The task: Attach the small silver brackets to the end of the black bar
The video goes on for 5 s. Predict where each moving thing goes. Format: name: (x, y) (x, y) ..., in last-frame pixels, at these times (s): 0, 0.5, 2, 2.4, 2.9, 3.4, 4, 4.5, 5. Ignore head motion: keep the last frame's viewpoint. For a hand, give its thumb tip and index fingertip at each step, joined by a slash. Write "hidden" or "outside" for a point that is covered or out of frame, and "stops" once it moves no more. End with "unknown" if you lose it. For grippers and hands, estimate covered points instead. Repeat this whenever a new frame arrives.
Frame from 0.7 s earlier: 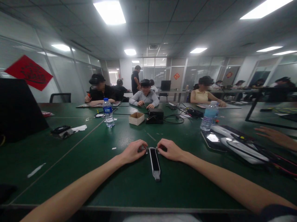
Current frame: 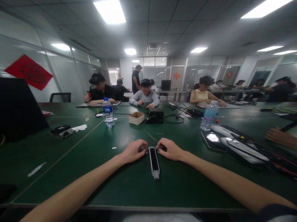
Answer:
right hand: (159, 150)/(159, 149) (156, 164)/(150, 160) (181, 128)/(181, 125) stops

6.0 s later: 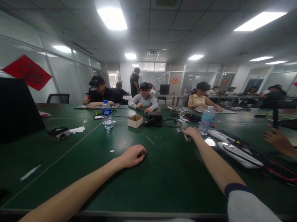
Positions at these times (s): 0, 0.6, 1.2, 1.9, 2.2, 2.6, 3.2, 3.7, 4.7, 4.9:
black bar with silver edges: (187, 136) (186, 135) (185, 135) (185, 135) (185, 135) (185, 135) (182, 129) stops

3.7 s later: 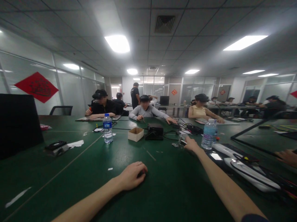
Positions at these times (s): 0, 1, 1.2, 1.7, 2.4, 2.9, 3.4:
black bar with silver edges: (185, 143) (185, 142) (185, 142) (186, 140) (187, 142) (191, 142) (187, 140)
left hand: (144, 175)/(147, 173) (144, 175)/(147, 173) (144, 174)/(147, 173) (144, 174)/(147, 173) (144, 175)/(147, 173) (180, 142)/(176, 139) (184, 140)/(182, 140)

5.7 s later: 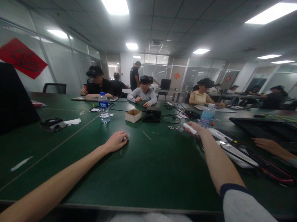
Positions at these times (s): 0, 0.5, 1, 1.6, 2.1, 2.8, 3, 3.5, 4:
black bar with silver edges: (191, 129) (191, 133) (192, 132) (192, 131) (166, 136) (142, 162) stops
left hand: (127, 140)/(128, 140) (127, 140)/(128, 140) (127, 140)/(128, 141) (127, 140)/(128, 141) (130, 142)/(131, 139) (134, 149)/(136, 149) stops
right hand: (185, 124)/(184, 127) (183, 127)/(184, 130) (182, 129)/(184, 129) (182, 129)/(185, 129) (162, 138)/(161, 134) (140, 135)/(150, 135) (161, 120)/(168, 121) (169, 125)/(174, 124) (159, 133)/(160, 132)

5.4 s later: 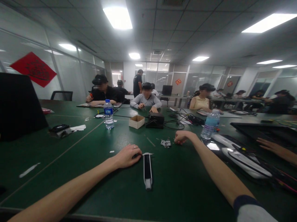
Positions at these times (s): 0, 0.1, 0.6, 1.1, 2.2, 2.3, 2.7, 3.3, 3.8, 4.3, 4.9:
right hand: (176, 144)/(178, 143) (175, 145)/(177, 144) (173, 141)/(174, 141) (172, 138)/(168, 137) (171, 143)/(171, 142) (172, 143)/(171, 142) (167, 146)/(168, 144) (167, 145)/(168, 145) (159, 154)/(157, 153) (157, 156)/(154, 155) (156, 156)/(155, 155)

